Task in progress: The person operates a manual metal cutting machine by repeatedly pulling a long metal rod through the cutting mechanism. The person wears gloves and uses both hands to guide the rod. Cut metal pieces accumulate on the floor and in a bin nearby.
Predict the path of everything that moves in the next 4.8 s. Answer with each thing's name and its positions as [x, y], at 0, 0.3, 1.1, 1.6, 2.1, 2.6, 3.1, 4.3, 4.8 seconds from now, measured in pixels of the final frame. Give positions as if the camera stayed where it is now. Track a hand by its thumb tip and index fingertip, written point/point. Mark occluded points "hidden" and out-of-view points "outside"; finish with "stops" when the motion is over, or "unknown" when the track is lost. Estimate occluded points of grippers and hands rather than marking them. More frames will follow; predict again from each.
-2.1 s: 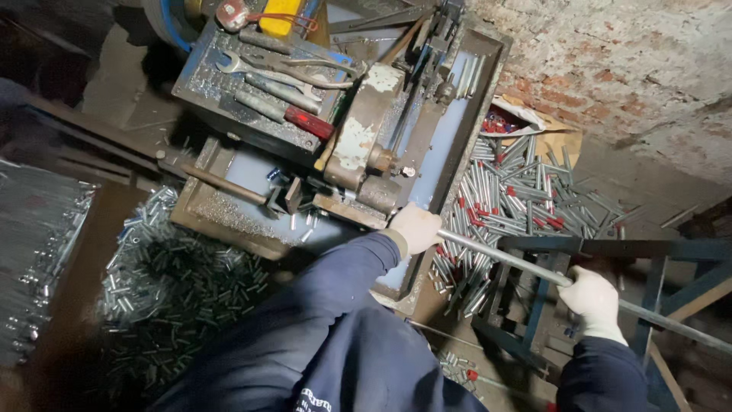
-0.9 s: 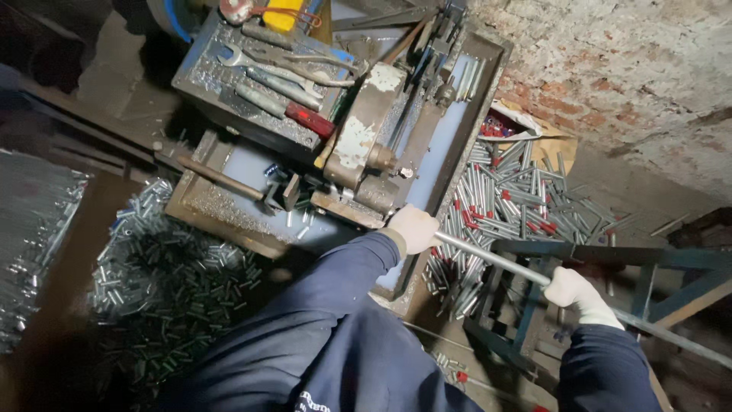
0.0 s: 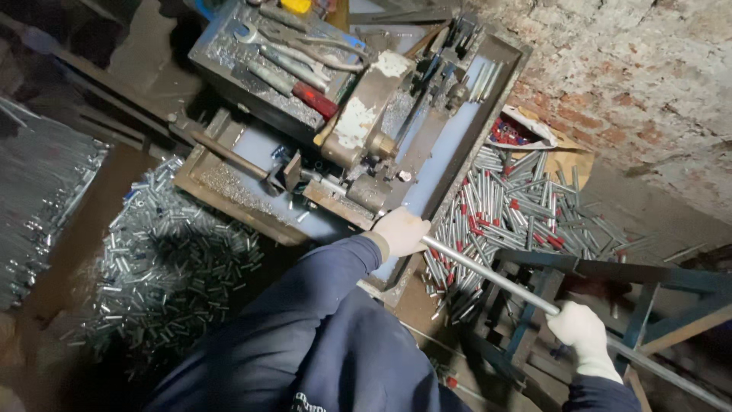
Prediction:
long silver metal rod: [512, 287] [511, 288] [508, 278] [509, 272] [512, 287] [512, 274] [512, 272] [514, 279] [509, 271]
right hand: [550, 313]/[553, 318] [543, 311]/[551, 317] [552, 308]/[564, 316] [530, 297]/[550, 290] [531, 308]/[546, 312] [540, 299]/[553, 303] [569, 308]/[575, 293] [563, 319]/[572, 321] [556, 306]/[567, 288]

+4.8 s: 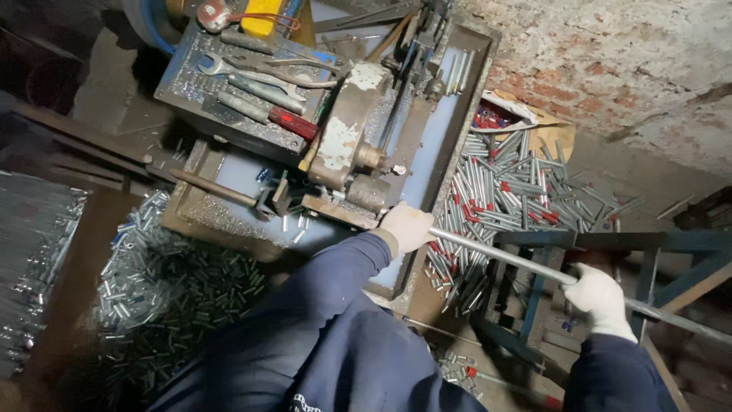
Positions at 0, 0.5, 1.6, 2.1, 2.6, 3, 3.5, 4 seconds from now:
long silver metal rod: [515, 260] [520, 276] [519, 259] [517, 275] [521, 275] [521, 276] [518, 269] [516, 260]
right hand: [565, 286]/[572, 266] [540, 291]/[556, 291] [551, 279]/[558, 279] [561, 296]/[569, 299] [555, 291]/[566, 296] [551, 292]/[566, 295] [561, 290]/[572, 296] [560, 279]/[566, 281]

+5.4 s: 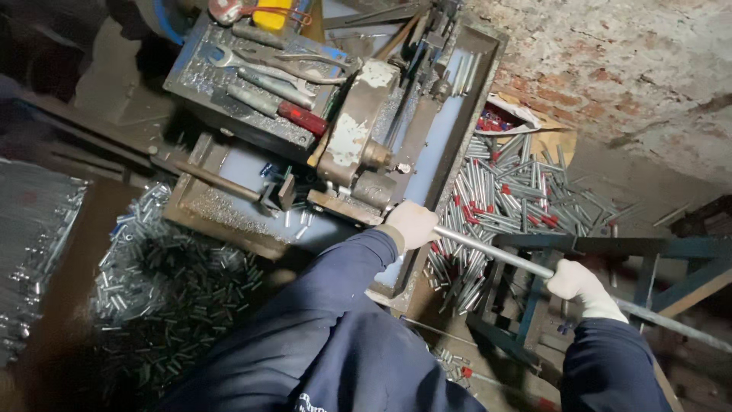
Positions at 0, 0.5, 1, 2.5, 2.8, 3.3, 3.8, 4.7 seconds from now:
long silver metal rod: [517, 261] [517, 267] [519, 277] [516, 269] [513, 270] [514, 261] [513, 274] [516, 260]
right hand: [549, 283]/[557, 281] [570, 292]/[578, 287] [563, 300]/[576, 303] [556, 292]/[558, 291] [554, 286]/[568, 297] [553, 276]/[563, 282] [529, 287]/[545, 290] [543, 278]/[556, 277]

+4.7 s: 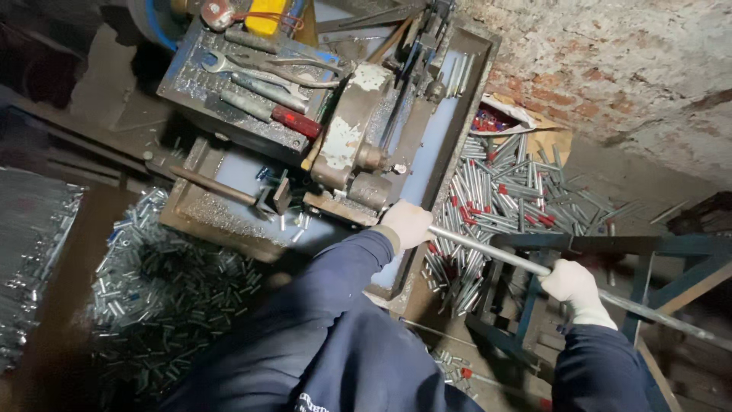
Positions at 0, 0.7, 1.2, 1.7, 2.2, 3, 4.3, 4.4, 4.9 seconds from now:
long silver metal rod: [514, 260] [513, 274] [514, 275] [516, 274] [515, 267] [512, 261] [514, 259] [515, 259] [514, 277]
left hand: [435, 238]/[425, 229] [425, 246]/[416, 239] [424, 245]/[416, 240] [425, 245]/[416, 238] [432, 243]/[420, 238] [434, 237]/[419, 231] [436, 238]/[425, 228] [435, 237]/[424, 226] [425, 249]/[417, 241]
right hand: [541, 278]/[554, 276] [553, 290]/[558, 293] [546, 292]/[554, 295] [549, 294]/[557, 295] [550, 281]/[556, 288] [533, 280]/[555, 280] [543, 278]/[550, 278] [539, 277]/[546, 274] [547, 295]/[554, 297]

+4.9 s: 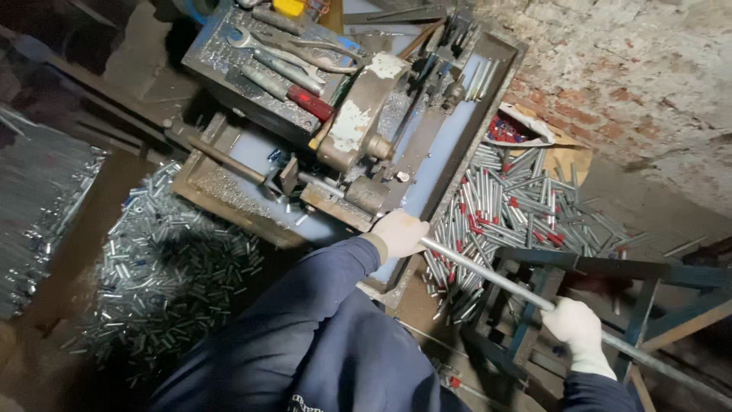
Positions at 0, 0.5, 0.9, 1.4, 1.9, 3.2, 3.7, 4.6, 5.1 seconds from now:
long silver metal rod: [511, 286] [510, 284] [515, 281] [511, 276] [511, 270] [512, 269] [510, 284] stops
left hand: [424, 246]/[417, 238] [423, 241]/[416, 235] [430, 243]/[420, 233] [433, 242]/[422, 234] [434, 237]/[421, 229] [437, 237]/[423, 227] [425, 242]/[417, 236] stops
right hand: [543, 309]/[551, 313] [545, 305]/[551, 312] [539, 304]/[560, 308] [553, 301]/[565, 311] [546, 297]/[559, 297] [543, 296]/[557, 295] [566, 311]/[573, 316] [548, 300]/[558, 312] [545, 305]/[556, 312]

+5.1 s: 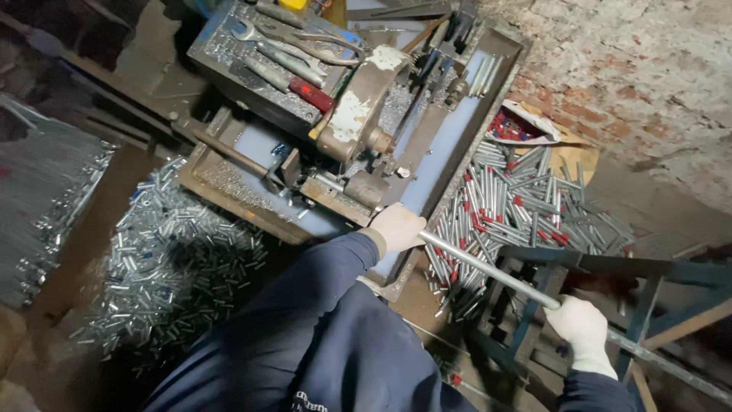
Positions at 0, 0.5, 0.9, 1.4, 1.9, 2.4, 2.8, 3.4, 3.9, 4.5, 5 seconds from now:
right hand: [544, 304]/[555, 311] [556, 301]/[570, 314] [561, 306]/[573, 308] [543, 297]/[554, 296] [538, 302]/[556, 305] [548, 299]/[559, 297] [578, 313]/[586, 314] [555, 308]/[565, 317] [556, 309]/[570, 316] [567, 310]/[575, 312] [541, 295]/[558, 292]

